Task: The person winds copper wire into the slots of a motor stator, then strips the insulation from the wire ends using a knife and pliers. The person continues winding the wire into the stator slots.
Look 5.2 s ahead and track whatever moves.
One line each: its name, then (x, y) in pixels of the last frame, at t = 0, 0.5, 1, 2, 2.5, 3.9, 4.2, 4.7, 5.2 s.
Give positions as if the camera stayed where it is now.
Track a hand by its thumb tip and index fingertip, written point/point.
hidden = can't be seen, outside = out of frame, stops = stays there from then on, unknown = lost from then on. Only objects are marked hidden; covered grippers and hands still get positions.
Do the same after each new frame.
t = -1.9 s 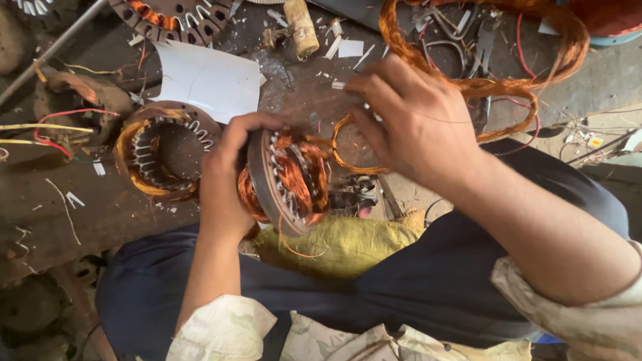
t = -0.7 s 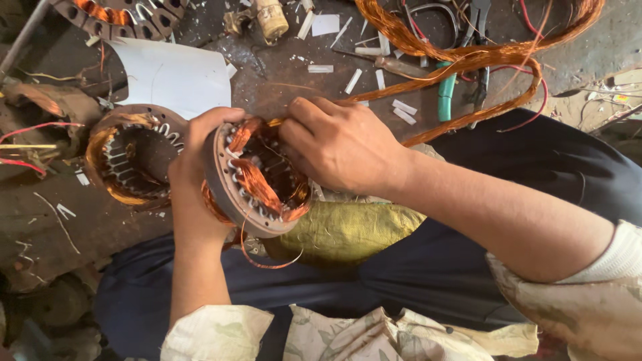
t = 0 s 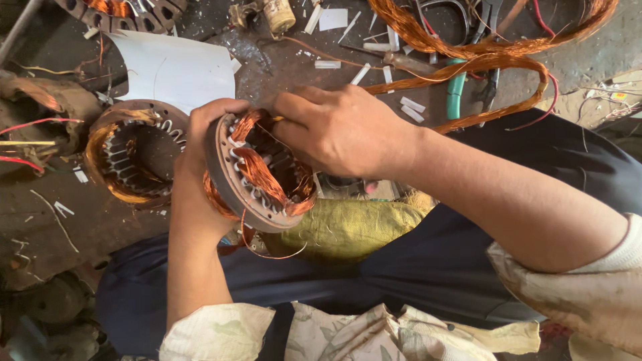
thick crinkled copper wire coil: (279, 120) (286, 115) (312, 135) hidden hidden (284, 149) (279, 154) hidden hidden
left hand: (271, 166)/(237, 107) (272, 160)/(238, 105) (263, 150)/(235, 102) (251, 136)/(235, 92) (263, 142)/(237, 91) (266, 161)/(233, 111) (261, 146)/(235, 101) (276, 160)/(249, 102) (264, 172)/(248, 96)
right hand: (296, 151)/(287, 128) (303, 155)/(291, 133) (308, 93)/(289, 45) (313, 155)/(288, 134) (302, 148)/(278, 126) (313, 158)/(294, 133) (301, 161)/(288, 139) (300, 168)/(288, 138) (308, 163)/(291, 133)

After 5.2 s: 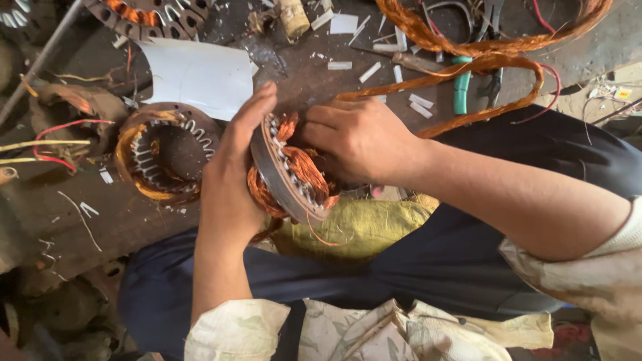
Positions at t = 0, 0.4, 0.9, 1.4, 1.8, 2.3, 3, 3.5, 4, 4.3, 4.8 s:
motor stator with reddish copper windings: (288, 168) (293, 168) (290, 167) (287, 154) (289, 150) (280, 148) (281, 140) (290, 145) (292, 150) (284, 151) (290, 157)
left hand: (283, 170)/(271, 97) (286, 169)/(271, 97) (284, 158)/(268, 90) (265, 188)/(259, 172) (287, 165)/(247, 145) (315, 176)/(270, 139) (296, 170)/(257, 127) (313, 176)/(260, 130) (285, 165)/(255, 132) (275, 161)/(255, 123) (290, 192)/(282, 161)
right hand: (324, 161)/(309, 133) (319, 159)/(305, 141) (321, 160)/(303, 137) (316, 160)/(299, 121) (326, 149)/(325, 132) (316, 147)/(303, 123) (325, 120)/(319, 108) (318, 135)/(309, 114) (317, 153)/(302, 118) (306, 141)/(303, 123) (309, 142)/(305, 127)

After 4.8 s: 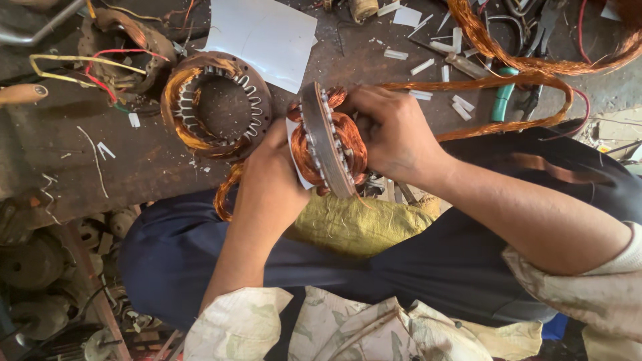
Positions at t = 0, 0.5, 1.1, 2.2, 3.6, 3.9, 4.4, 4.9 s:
motor stator with reddish copper windings: (327, 139) (339, 141) (345, 139) (331, 181) (324, 178) stops
thick crinkled copper wire coil: (227, 191) (287, 165) (301, 179) (380, 161) (334, 181) (457, 129) (367, 165) (408, 172)
left hand: (318, 172)/(320, 140) (307, 188)/(300, 153) (301, 207)/(295, 183) (348, 245)/(302, 157) (347, 239)/(298, 151) (346, 239)/(299, 152) (341, 238)/(293, 150) (339, 235)/(293, 148)
right hand: (347, 130)/(348, 115) (375, 112)/(381, 107) (408, 107)/(417, 94) (409, 160)/(429, 154) (341, 196)/(346, 163) (330, 181)/(352, 162) (387, 184)/(386, 146) (431, 175)/(446, 159)

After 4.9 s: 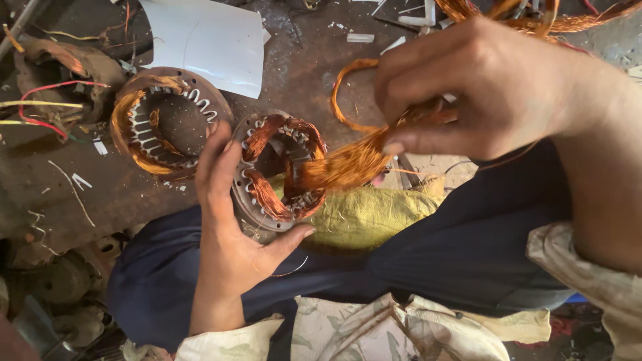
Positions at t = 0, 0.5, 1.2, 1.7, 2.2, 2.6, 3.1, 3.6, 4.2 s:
motor stator with reddish copper windings: (279, 168) (276, 163) (189, 191) (86, 36) outside outside outside stops
thick crinkled copper wire coil: (366, 152) (378, 40) (390, 129) (368, 143) (363, 108) (378, 68) outside (366, 155) (351, 105)
left hand: (313, 227)/(234, 147) (323, 201)/(235, 140) (193, 213)/(106, 189) (70, 39)/outside outside outside (186, 2)/outside (322, 261)/(280, 135) (256, 189)/(252, 158)
right hand: (391, 152)/(406, 130) (478, 27)/(463, 26) (422, 119)/(425, 92) (392, 149)/(394, 122) (364, 149)/(368, 114) (390, 114)/(396, 62) outside (381, 144)/(368, 149) (432, 0)/outside

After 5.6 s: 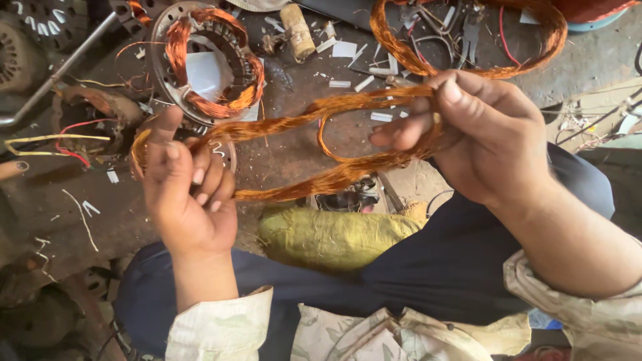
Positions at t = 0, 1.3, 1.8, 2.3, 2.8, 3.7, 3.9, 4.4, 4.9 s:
thick crinkled copper wire coil: (291, 145) (313, 172) (300, 242) (285, 260) (443, 270) (505, 79) (492, 75) (455, 115) (464, 107)
left hand: (170, 147)/(174, 113) (162, 196)/(172, 190) (147, 226)/(173, 214) (145, 192)/(176, 179) (282, 203)/(313, 167) (318, 211)/(281, 212) (318, 232)/(309, 212) (301, 205)/(318, 200) (315, 212)/(319, 198)
right hand: (464, 83)/(418, 102) (463, 111)/(442, 118) (453, 131)/(441, 128) outside/(372, 328) (546, 324)/(508, 347) outside outside outside/(635, 122) (628, 94)/(626, 123)

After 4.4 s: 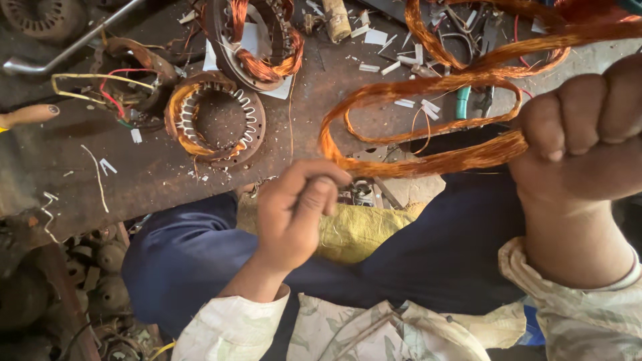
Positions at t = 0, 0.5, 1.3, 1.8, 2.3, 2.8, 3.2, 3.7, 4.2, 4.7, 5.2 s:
thick crinkled copper wire coil: (471, 115) (480, 109) (415, 161) (385, 128) (361, 137) (328, 148) (328, 156) (363, 181) (394, 240) (420, 201) (433, 168)
left hand: (329, 176)/(344, 175) (337, 189)/(344, 174) (361, 225)/(350, 156) (395, 210)/(319, 135) (365, 178)/(338, 151) (292, 173)/(300, 156) (293, 170)/(303, 152) (345, 189)/(349, 164) (388, 252)/(371, 245) (362, 220)/(353, 229) (339, 197)/(332, 218)
right hand: outside/(632, 129) (629, 102)/(624, 130) (493, 226)/(370, 125) (482, 185)/(357, 93) (426, 220)/(343, 102) (381, 130)/(388, 113) (388, 115)/(391, 81) (380, 149)/(371, 147) (405, 265)/(406, 244) (471, 168)/(461, 174) (554, 89)/(523, 125)

